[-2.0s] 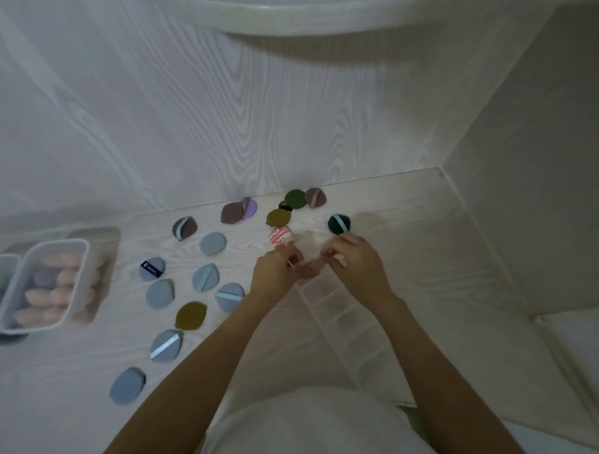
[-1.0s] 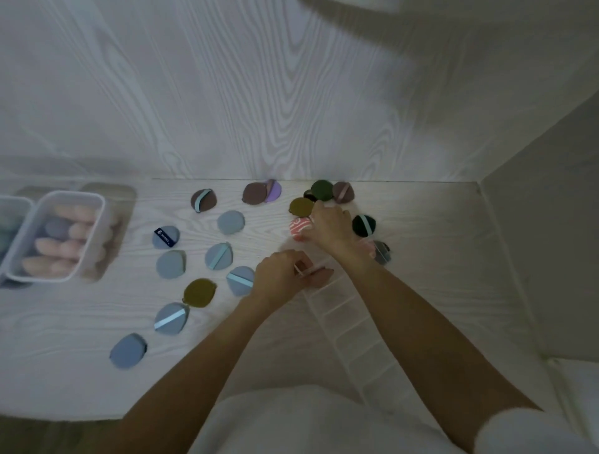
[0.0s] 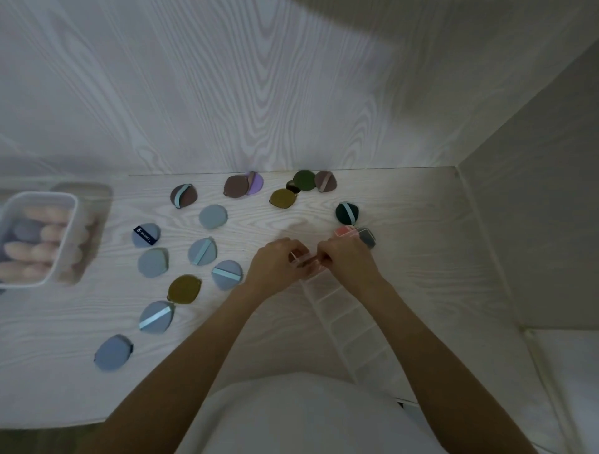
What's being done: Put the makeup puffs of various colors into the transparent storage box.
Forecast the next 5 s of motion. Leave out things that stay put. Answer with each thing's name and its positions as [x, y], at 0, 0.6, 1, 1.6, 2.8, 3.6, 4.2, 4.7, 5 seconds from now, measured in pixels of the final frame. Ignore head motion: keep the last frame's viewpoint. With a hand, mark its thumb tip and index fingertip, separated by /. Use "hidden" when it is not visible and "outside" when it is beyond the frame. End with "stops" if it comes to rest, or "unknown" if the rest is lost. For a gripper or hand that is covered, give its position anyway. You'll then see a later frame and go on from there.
dusty pink puff: [307, 262] [324, 264] [325, 264] hidden [323, 268] stops
red and white striped puff: [313, 266] [328, 269] stops
coral pink puff: [345, 232] [345, 232] [356, 235] [336, 268] [328, 277] stops
gray-blue puff with light blue strap: [202, 251] [202, 251] [202, 251] [202, 251] [202, 251] [205, 250] [343, 274] [342, 276] [339, 278]
gray-blue puff with light blue strap: [226, 274] [226, 274] [226, 274] [226, 274] [226, 274] [260, 259] [371, 282] [353, 277] [347, 282]
left hand: [316, 264]/[305, 255] [325, 267]/[318, 256] [329, 268]/[325, 249] [329, 268]/[327, 264] [303, 259]/[308, 253] [206, 250]/[201, 247] [343, 276]/[333, 274] [337, 283]/[335, 277] [334, 282]/[334, 278]
right hand: [328, 261]/[324, 263] [342, 229]/[360, 223] [360, 234]/[359, 227] [336, 261]/[330, 258] [330, 256]/[331, 251] [259, 261]/[266, 259] [379, 283]/[377, 277] [358, 279]/[353, 271] [357, 284]/[350, 276]

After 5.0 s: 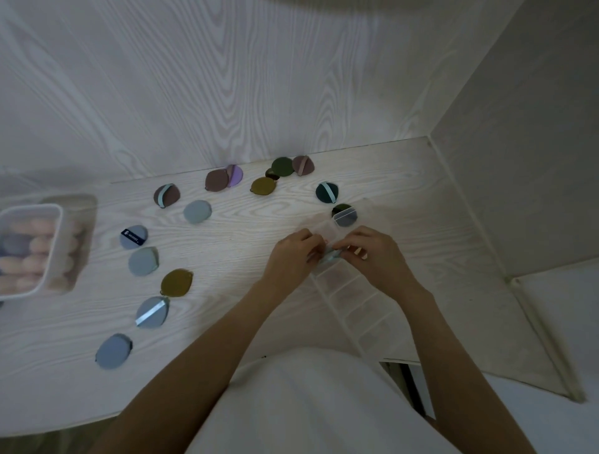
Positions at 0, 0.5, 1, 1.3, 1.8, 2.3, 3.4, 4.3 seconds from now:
gray-blue puff with light blue strap: [332, 255] [319, 260] stops
plain gray-blue puff: [143, 260] [143, 260] [143, 260] [143, 260] [149, 251] [285, 251] [322, 259] [315, 257]
plain gray-blue puff: [197, 212] [197, 212] [197, 212] [197, 212] [201, 223] [349, 248] [355, 246] [330, 251]
left hand: [319, 256]/[318, 252] [313, 254]/[319, 246] [280, 248]/[288, 243] [170, 257]/[173, 245] [152, 256]/[146, 251] [281, 250]/[281, 242] [320, 269]/[329, 249] [316, 264]/[320, 254]
right hand: [340, 253]/[332, 246] [324, 256]/[332, 248] [319, 246]/[324, 243] [219, 240]/[217, 232] [204, 216]/[200, 214] [351, 246]/[352, 236] [360, 247]/[363, 238] [336, 249]/[332, 246]

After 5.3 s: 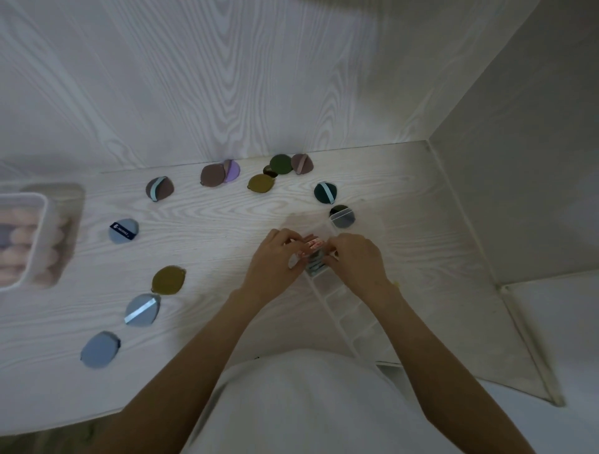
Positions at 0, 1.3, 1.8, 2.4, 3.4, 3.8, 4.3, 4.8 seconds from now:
plain gray-blue puff: [316, 263] [335, 263] stops
blue puff with shiny strap: [142, 310] [154, 296] [340, 257] [347, 272] [342, 281] stops
plain blue puff: [100, 349] [120, 325] [304, 268] [327, 276] [325, 281] stops
blue puff with black strap: [123, 230] [123, 230] [123, 230] [123, 230] [123, 230] [123, 230] [127, 231] [280, 251]
left hand: [302, 260]/[305, 249] [127, 320]/[115, 319] [301, 271]/[298, 247] [326, 281]/[326, 275] [312, 287]/[318, 269] [231, 251]/[236, 246] [128, 231]/[117, 229] [254, 245]/[256, 238]
right hand: [325, 247]/[326, 244] [155, 292]/[153, 288] [345, 258]/[342, 253] [349, 274]/[340, 270] [342, 266]/[340, 263] [272, 238]/[268, 235] [185, 238]/[173, 225] [284, 249]/[287, 247]

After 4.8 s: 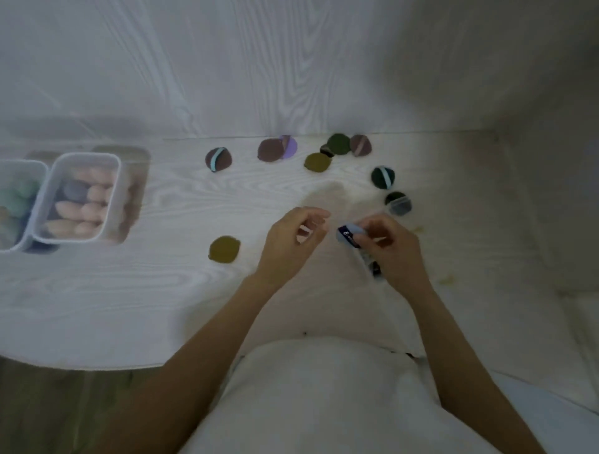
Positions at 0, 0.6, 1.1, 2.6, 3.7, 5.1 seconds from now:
blue puff with black strap: [351, 236] [447, 265] [403, 272] [421, 255] stops
dark teal puff with light blue strap: [383, 177] [383, 177] [383, 177] [383, 177] [445, 270] [418, 256]
dark green puff with black strap: [398, 203] [398, 203] [398, 203] [398, 203] [512, 268] [418, 265]
left hand: [325, 226]/[328, 220] [398, 275]/[404, 268] [396, 270]/[390, 258] [393, 192]/[391, 187] [442, 274]/[442, 259] [419, 256]/[423, 250]
right hand: [354, 234]/[360, 233] [449, 264]/[456, 262] [407, 271]/[404, 265] [439, 209]/[439, 193] [516, 272]/[528, 263] [431, 269]/[435, 263]

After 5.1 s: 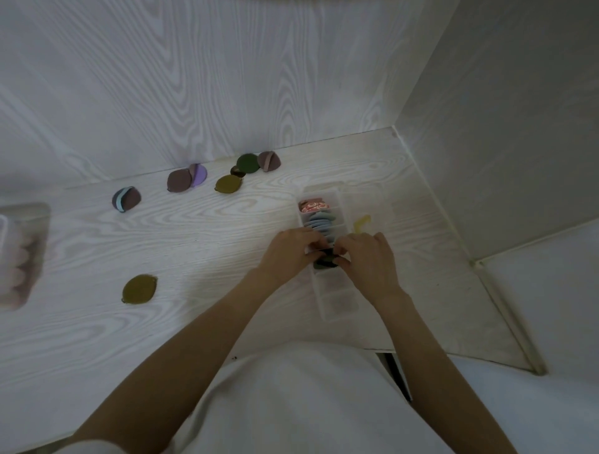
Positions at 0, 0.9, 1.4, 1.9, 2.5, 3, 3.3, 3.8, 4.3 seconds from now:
plain dark green puff: [247, 163] [247, 163] [242, 162] [324, 211] [348, 245] [329, 257] [324, 260] [324, 263] [320, 264]
left hand: [323, 252]/[326, 245] [267, 229]/[268, 220] [214, 230]/[197, 206] [299, 251]/[300, 242] [321, 260]/[326, 249] [322, 250]/[326, 238] [321, 253]/[323, 241] [322, 253]/[323, 240] [190, 253]/[188, 239]
right hand: [337, 262]/[339, 256] [293, 210]/[289, 205] [246, 168]/[247, 159] [329, 217]/[323, 207] [360, 249]/[357, 241] [336, 261]/[335, 256] [328, 249]/[328, 247] [329, 254]/[338, 249] [240, 215]/[232, 204]

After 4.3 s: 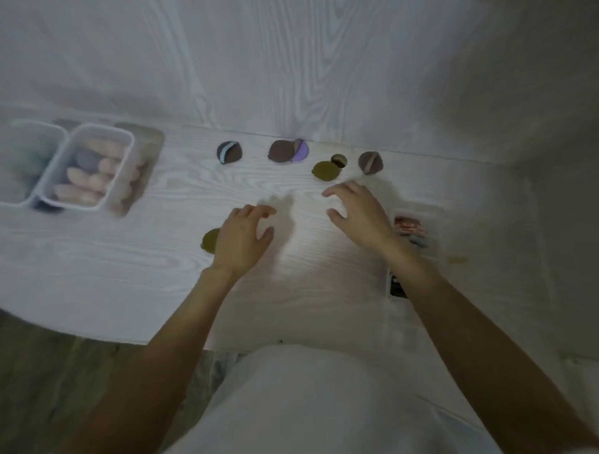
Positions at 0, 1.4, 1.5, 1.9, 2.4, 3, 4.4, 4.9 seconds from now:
transparent compartment storage box: [408, 279] [408, 279] [408, 279] [408, 279] [408, 279] [408, 279] [372, 249] [389, 250]
brown puff with light blue strap: [229, 152] [224, 151] [234, 156] [320, 214] [404, 311] [390, 296] [359, 267] [381, 285]
plain brown puff: [281, 151] [293, 197] [294, 196] [367, 245] [458, 305] [396, 297] [363, 271] [384, 289]
brown puff with tan strap: [371, 163] [371, 163] [371, 163] [371, 163] [371, 163] [371, 163] [383, 167] [399, 272]
left hand: [271, 228]/[272, 213] [224, 151]/[215, 145] [226, 152]/[221, 147] [314, 219]/[313, 209] [415, 309]/[407, 297] [385, 310]/[391, 312] [344, 264]/[356, 265] [369, 283]/[380, 284]
right hand: [330, 208]/[325, 194] [298, 197]/[295, 181] [297, 196]/[296, 179] [376, 246]/[377, 235] [470, 310]/[476, 303] [401, 302]/[401, 299] [360, 174]/[382, 166] [400, 277]/[406, 269]

